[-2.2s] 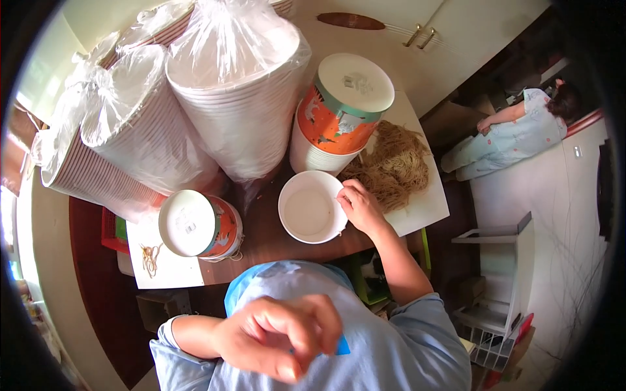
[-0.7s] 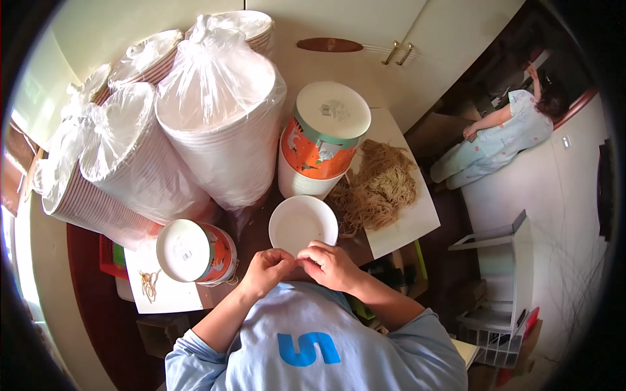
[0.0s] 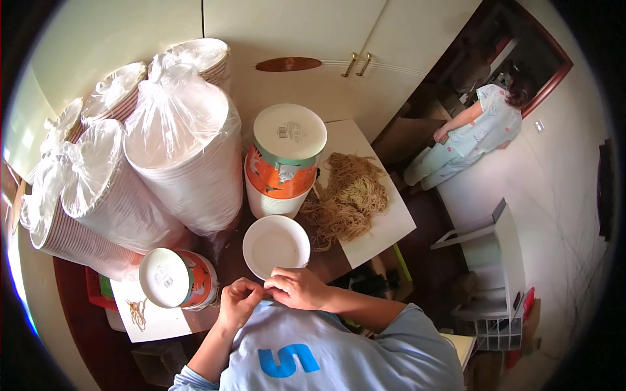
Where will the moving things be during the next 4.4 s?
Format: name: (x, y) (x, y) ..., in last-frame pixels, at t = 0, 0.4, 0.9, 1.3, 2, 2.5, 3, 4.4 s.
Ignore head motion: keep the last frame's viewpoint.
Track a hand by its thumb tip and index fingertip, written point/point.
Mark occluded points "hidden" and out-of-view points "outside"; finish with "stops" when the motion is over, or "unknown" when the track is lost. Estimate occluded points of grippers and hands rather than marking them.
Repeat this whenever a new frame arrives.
piece of tan twine: (265, 287) (268, 290) (295, 277) (291, 282) (294, 269) (269, 234) (265, 237) (260, 239)
left hand: (261, 292)/(262, 294) (253, 311)/(256, 309) (232, 347)/(237, 347) (244, 337)/(244, 331) (224, 337)/(227, 337) (247, 239)/(241, 226) (253, 248)/(251, 238) (245, 243)/(250, 240)
right hand: (272, 291)/(269, 287) (275, 288)/(275, 287) (299, 276)/(300, 273) (296, 282)/(297, 280) (294, 267)/(294, 265) (266, 232)/(269, 232) (264, 237)/(265, 237) (260, 239)/(262, 239)

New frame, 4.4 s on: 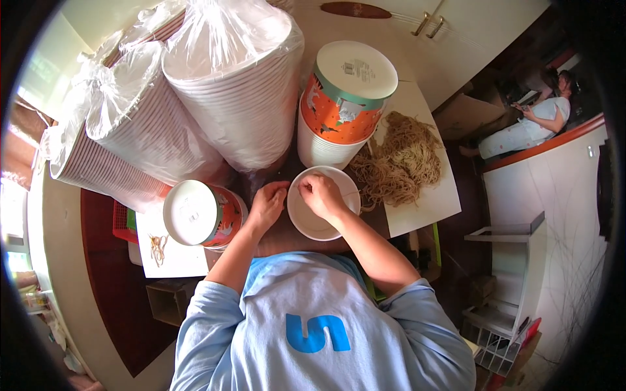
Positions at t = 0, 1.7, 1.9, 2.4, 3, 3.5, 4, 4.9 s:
piece of tan twine: (301, 186) (322, 230) (324, 231) hidden hidden hidden (319, 215) (308, 233)
bunch of keys with black fob: hidden hidden hidden (397, 205) (438, 189) (420, 204) stops
left hand: (284, 187)/(290, 185) (282, 278)/(280, 276) (245, 312)/(244, 305) (398, 210)/(397, 203) (444, 189)/(440, 183) (422, 188)/(423, 182) (286, 220)/(292, 220) (303, 236)/(306, 238)
right hand: (302, 186)/(303, 186) (326, 230)/(329, 227) (330, 229)/(332, 228) (317, 250)/(314, 242) (307, 257)/(302, 236) (306, 253)/(302, 243) (324, 218)/(324, 216) (314, 236)/(313, 232)

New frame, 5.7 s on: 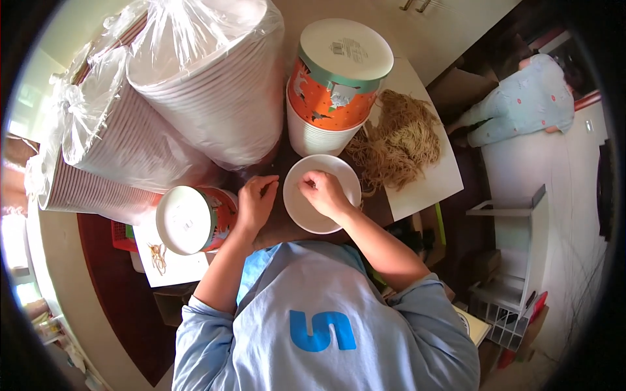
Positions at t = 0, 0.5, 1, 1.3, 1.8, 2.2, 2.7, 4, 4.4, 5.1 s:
piece of tan twine: (302, 181) (296, 178) (294, 177) (292, 179) (293, 179) (292, 180) (288, 185) (289, 224) (296, 224) (290, 229)
left hand: (275, 184)/(276, 177) (279, 182)/(282, 177) (279, 182)/(282, 177) (279, 181)/(282, 176) (280, 182)/(282, 176) (281, 183)/(284, 176) (281, 187)/(286, 182) (299, 230)/(301, 226) (284, 226)/(288, 228) (286, 239)/(284, 237)
right hand: (301, 184)/(302, 183) (296, 180)/(298, 180) (295, 178)/(297, 178) (294, 178)/(297, 180) (295, 178)/(297, 181) (295, 178)/(296, 180) (291, 184)/(292, 183) (294, 224)/(293, 222) (312, 222)/(310, 217) (300, 241)/(303, 239)

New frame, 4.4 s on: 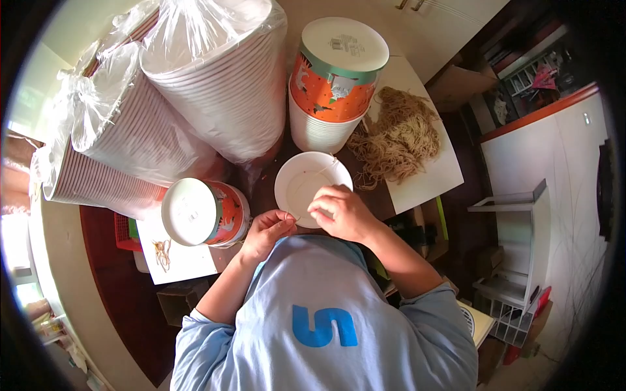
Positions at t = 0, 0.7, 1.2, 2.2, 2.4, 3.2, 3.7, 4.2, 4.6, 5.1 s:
orange and white paper bucket: (312, 187) (313, 183) (293, 179) (293, 181) (294, 182) (297, 183) (288, 185) (287, 187) (290, 193) (290, 195)
piece of tan twine: (300, 215) (294, 222) (293, 217) (296, 222) (296, 222) (294, 223) (293, 223) (290, 221) (282, 215) (300, 215)
left hand: (288, 218)/(292, 220) (290, 231)/(288, 229) (289, 224)/(290, 223) (292, 231)/(292, 226) (293, 232)/(293, 226) (290, 230)/(293, 228) (288, 229)/(293, 229) (290, 236)/(289, 235) (274, 227)/(280, 230) (305, 258)/(306, 251)
right hand: (316, 213)/(314, 207) (304, 233)/(307, 231) (304, 221)/(303, 217) (303, 221)/(295, 222) (303, 221)/(294, 222) (304, 219)/(297, 220) (309, 216)/(310, 213) (296, 238)/(296, 230) (300, 234)/(305, 230) (308, 175)/(309, 154)

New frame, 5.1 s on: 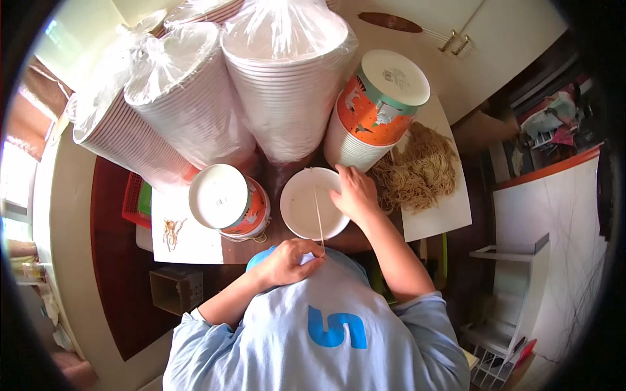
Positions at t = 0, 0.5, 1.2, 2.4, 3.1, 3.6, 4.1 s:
orange and white paper bucket: (314, 203) (315, 210) (218, 198) (229, 199) stops
orange and white paper bucket: (382, 98) (382, 98) (382, 98) (381, 99) (420, 61) (410, 193) (335, 223)
piece of tan twine: (320, 223) (294, 231) (255, 243) hidden hidden hidden hidden
left hand: (319, 262)/(321, 257) (245, 271)/(253, 251) (223, 229)/(175, 196) (370, 155)/(338, 116) (371, 153)/(335, 113) (357, 201)/(353, 176) (310, 205)/(319, 189)
right hand: (334, 188)/(339, 169) (366, 204)/(367, 183) (273, 203)/(247, 176) (395, 113)/(406, 103) (470, 87)/(482, 84) (437, 192)/(424, 178) (371, 211)/(370, 200)

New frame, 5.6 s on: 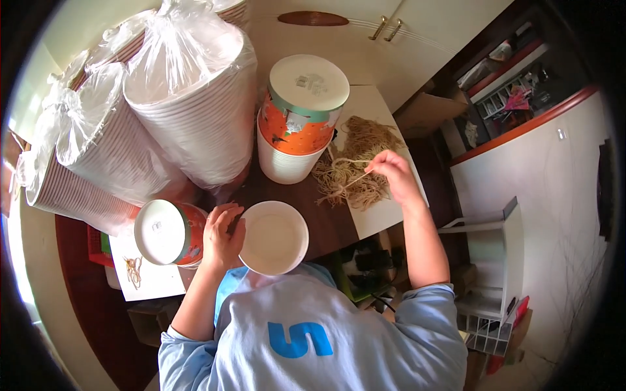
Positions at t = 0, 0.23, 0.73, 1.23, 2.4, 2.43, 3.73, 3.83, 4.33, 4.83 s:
piece of tan twine: (360, 174) (381, 166) (354, 176) (286, 198) (315, 234) (315, 235) (288, 255) (288, 257) (270, 252) (257, 218)
left hand: (241, 222)/(239, 210) (264, 206)/(263, 191) (337, 179)/(337, 192) (286, 206)/(294, 225) (284, 248)/(296, 250) (285, 247)/(295, 251) (284, 257)/(289, 258) (283, 262)/(286, 262) (263, 260)/(264, 254) (236, 218)/(238, 214)
right hand: (371, 168)/(370, 169) (403, 152)/(399, 151) (365, 178)/(368, 175) (375, 190)/(375, 179) (325, 227)/(322, 225) (325, 228)/(322, 226) (294, 257)/(293, 253) (292, 260)/(292, 255) (274, 253)/(275, 252) (255, 218)/(257, 219)

